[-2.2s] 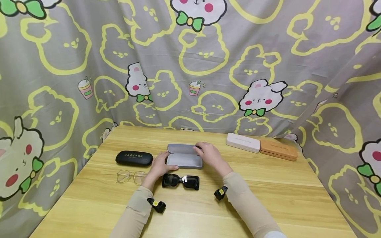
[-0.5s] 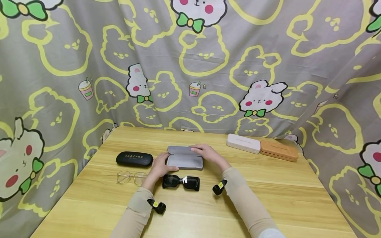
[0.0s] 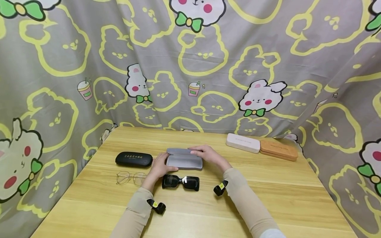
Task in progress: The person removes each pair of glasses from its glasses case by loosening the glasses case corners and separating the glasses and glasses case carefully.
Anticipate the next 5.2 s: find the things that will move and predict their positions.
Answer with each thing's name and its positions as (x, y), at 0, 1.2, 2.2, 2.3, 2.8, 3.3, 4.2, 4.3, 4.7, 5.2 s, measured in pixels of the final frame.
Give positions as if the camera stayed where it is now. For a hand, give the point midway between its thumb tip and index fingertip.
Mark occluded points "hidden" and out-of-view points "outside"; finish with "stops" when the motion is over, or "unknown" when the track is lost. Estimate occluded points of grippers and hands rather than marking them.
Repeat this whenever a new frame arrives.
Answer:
left hand: (175, 160) (172, 159) (172, 162) (172, 162) (169, 159) (167, 155) (180, 143) (184, 142) (202, 140) (217, 139)
right hand: (189, 151) (188, 160) (188, 165) (187, 165) (184, 166) (188, 159) (216, 152) (219, 152) (230, 149) (244, 142)

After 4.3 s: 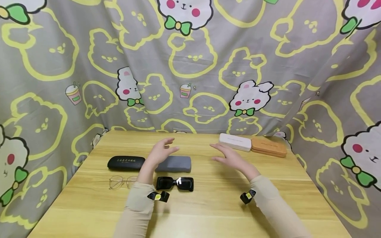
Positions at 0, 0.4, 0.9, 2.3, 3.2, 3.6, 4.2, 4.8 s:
white glasses case: (235, 143) (235, 143) (235, 143) (234, 141) (235, 142) (236, 141) (234, 143) (231, 149)
left hand: (177, 143) (194, 140) (209, 139) (226, 141) (226, 142) (227, 141) (225, 142) (220, 148)
right hand: (212, 152) (222, 148) (235, 141) (241, 142) (242, 143) (243, 142) (243, 144) (239, 151)

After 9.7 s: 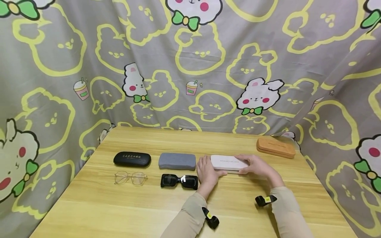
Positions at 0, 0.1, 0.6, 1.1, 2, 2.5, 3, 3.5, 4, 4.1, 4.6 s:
right hand: (238, 165) (238, 165) (238, 164) (238, 163) (239, 161) (240, 160) (240, 159) (241, 159) (241, 156) (241, 156) (239, 151)

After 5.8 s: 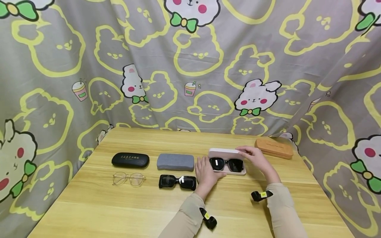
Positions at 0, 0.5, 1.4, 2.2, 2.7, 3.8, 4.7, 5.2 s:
right hand: (239, 152) (239, 151) (245, 157) (242, 163) (239, 165) (235, 165) (237, 163) (238, 163)

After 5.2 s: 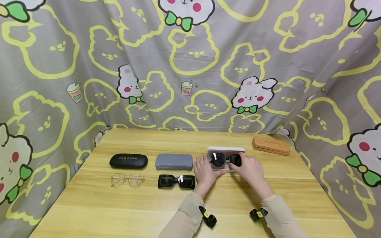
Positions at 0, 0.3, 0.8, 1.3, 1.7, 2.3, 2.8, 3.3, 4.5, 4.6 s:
black rounded sunglasses: (227, 159) (228, 159) (231, 160) (235, 162) (238, 165) (241, 174) (239, 179) (235, 182) (232, 184) (232, 185)
right hand: (236, 161) (238, 160) (241, 159) (245, 162) (248, 165) (251, 174) (249, 180) (246, 184) (242, 186) (242, 187)

